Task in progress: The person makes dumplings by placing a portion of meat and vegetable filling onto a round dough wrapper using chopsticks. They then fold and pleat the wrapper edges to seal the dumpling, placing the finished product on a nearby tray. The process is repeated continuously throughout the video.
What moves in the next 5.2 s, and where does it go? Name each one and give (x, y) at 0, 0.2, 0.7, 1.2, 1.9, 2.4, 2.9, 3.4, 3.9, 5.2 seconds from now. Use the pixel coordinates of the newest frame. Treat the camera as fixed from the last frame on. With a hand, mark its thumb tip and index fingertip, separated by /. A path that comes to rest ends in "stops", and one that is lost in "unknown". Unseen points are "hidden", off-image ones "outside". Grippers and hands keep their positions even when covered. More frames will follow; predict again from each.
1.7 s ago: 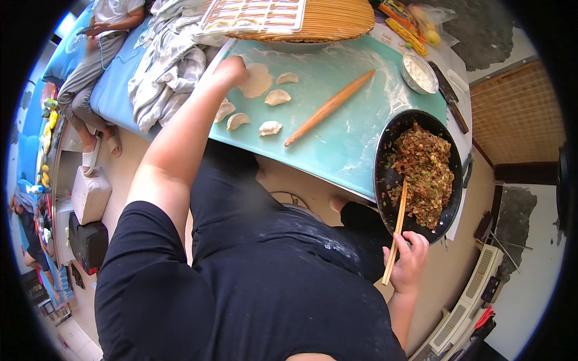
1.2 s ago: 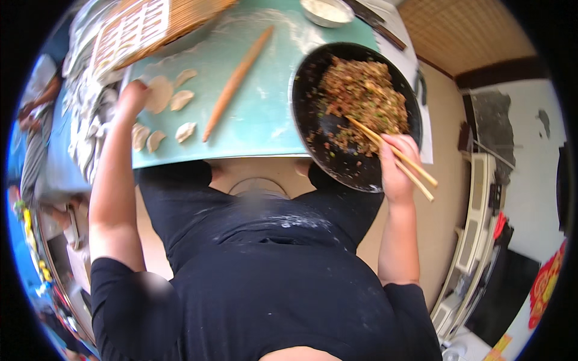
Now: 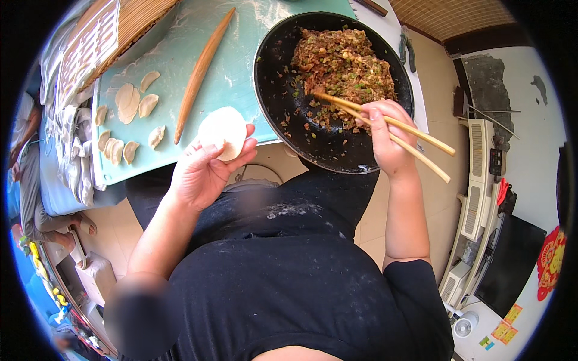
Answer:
pair of wooden chopsticks: (384, 128) (379, 131) (381, 129) (383, 135) (386, 139) (399, 132) (381, 182) (411, 164) (386, 141) (383, 173)
round dough wrapper: (222, 134) (240, 140) (247, 150) (254, 155) (254, 157) (270, 143) (290, 135) (271, 141) (265, 159) (283, 166)
left hand: (217, 139)/(235, 117) (233, 136)/(251, 122) (246, 148)/(264, 138) (253, 152)/(269, 142) (251, 153)/(266, 143) (257, 130)/(280, 121) (280, 116)/(299, 112) (262, 129)/(277, 115) (247, 145)/(267, 134) (270, 149)/(289, 142)
right hand: (369, 108)/(365, 108) (365, 112)/(360, 112) (369, 113)/(362, 114) (378, 122)/(368, 120) (388, 123)/(375, 124) (433, 130)/(418, 131) (415, 185)/(391, 174) (432, 157)/(416, 149) (392, 124)/(377, 124) (400, 165)/(380, 161)

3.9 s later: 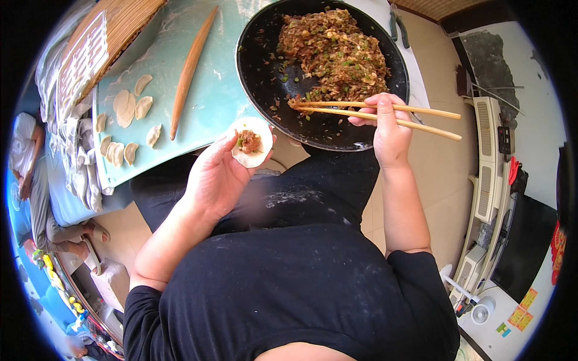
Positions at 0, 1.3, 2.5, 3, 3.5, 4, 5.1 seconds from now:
pair of wooden chopsticks: (379, 115) (379, 147) (396, 144) (376, 137) (371, 134) (370, 135) (353, 188)
round dough wrapper: (249, 142) (273, 148) (250, 140) (253, 144) (256, 143) (251, 141) (283, 95)
left hand: (233, 131)/(255, 120) (259, 134)/(279, 127) (224, 128)/(255, 118) (231, 132)/(257, 125) (232, 131)/(258, 124) (226, 128)/(253, 121) (250, 79)/(291, 71)
right hand: (383, 96)/(368, 99) (395, 137)/(374, 135) (407, 134)/(393, 129) (369, 118)/(362, 116) (367, 118)/(357, 116) (386, 121)/(365, 120) (352, 232)/(356, 194)

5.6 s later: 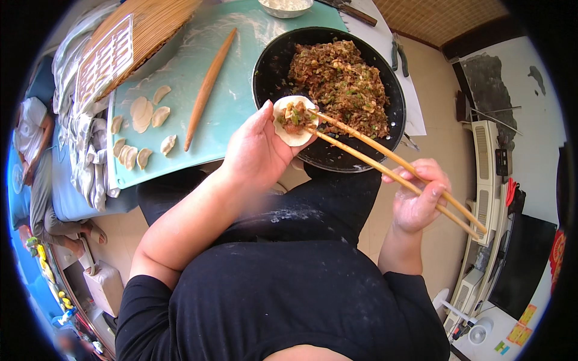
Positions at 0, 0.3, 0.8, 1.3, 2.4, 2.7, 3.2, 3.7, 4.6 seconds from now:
pair of wooden chopsticks: (397, 171) (398, 159) (393, 150) (415, 151) (379, 186) (363, 202) (367, 202) (350, 211) (363, 204)
round dough wrapper: (294, 120) (295, 124) (302, 132) (295, 129) (297, 130) (296, 130) (293, 131) (288, 129) (279, 121)
left hand: (268, 101)/(303, 99) (268, 104)/(303, 102) (277, 109)/(311, 112) (270, 105)/(307, 107) (268, 106)/(306, 108) unknown
right hand: (444, 192)/(417, 171) (452, 169)/(427, 157) (450, 157)/(428, 150) (463, 162)/(442, 152) (409, 229)/(397, 201) (376, 259)/(377, 222) (387, 262)/(387, 222) (356, 259)/(359, 221) (368, 246)/(372, 216)

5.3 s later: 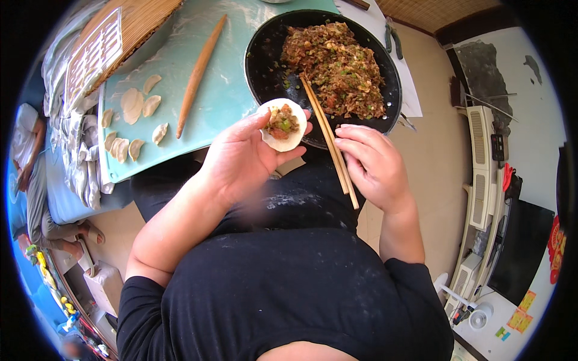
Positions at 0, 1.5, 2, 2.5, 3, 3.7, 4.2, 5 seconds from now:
round dough wrapper: (282, 125) (292, 162) (290, 168) (291, 159) (293, 148) (289, 146) (284, 144) (294, 155)
left hand: (265, 106)/(295, 106) (313, 179)/(318, 132) (304, 184)/(310, 118) (297, 178)/(299, 137) (295, 173)/(295, 121) (294, 173)/(294, 124) (294, 164)/(292, 121) (303, 179)/(301, 129)
right hand: (347, 156)/(338, 142) (314, 167)/(322, 155) (312, 170)/(314, 158) (316, 164)/(309, 148) (314, 169)/(328, 162) (331, 144)/(334, 138) (310, 157)/(318, 146) (305, 164)/(306, 126)

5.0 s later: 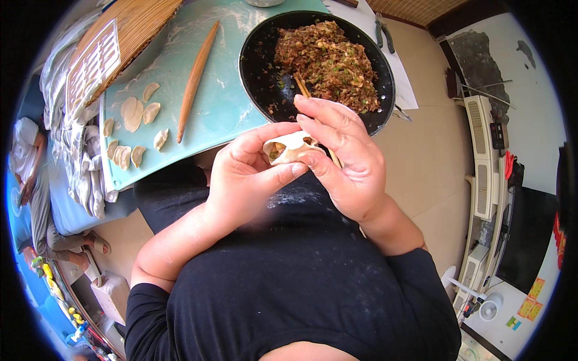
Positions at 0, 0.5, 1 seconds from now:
round dough wrapper: (291, 148) (291, 154) (297, 158)
left hand: (300, 171)/(296, 123) (304, 175)/(303, 132) (310, 178)/(308, 135)
right hand: (302, 156)/(300, 119) (313, 153)/(311, 133) (314, 156)/(315, 139)

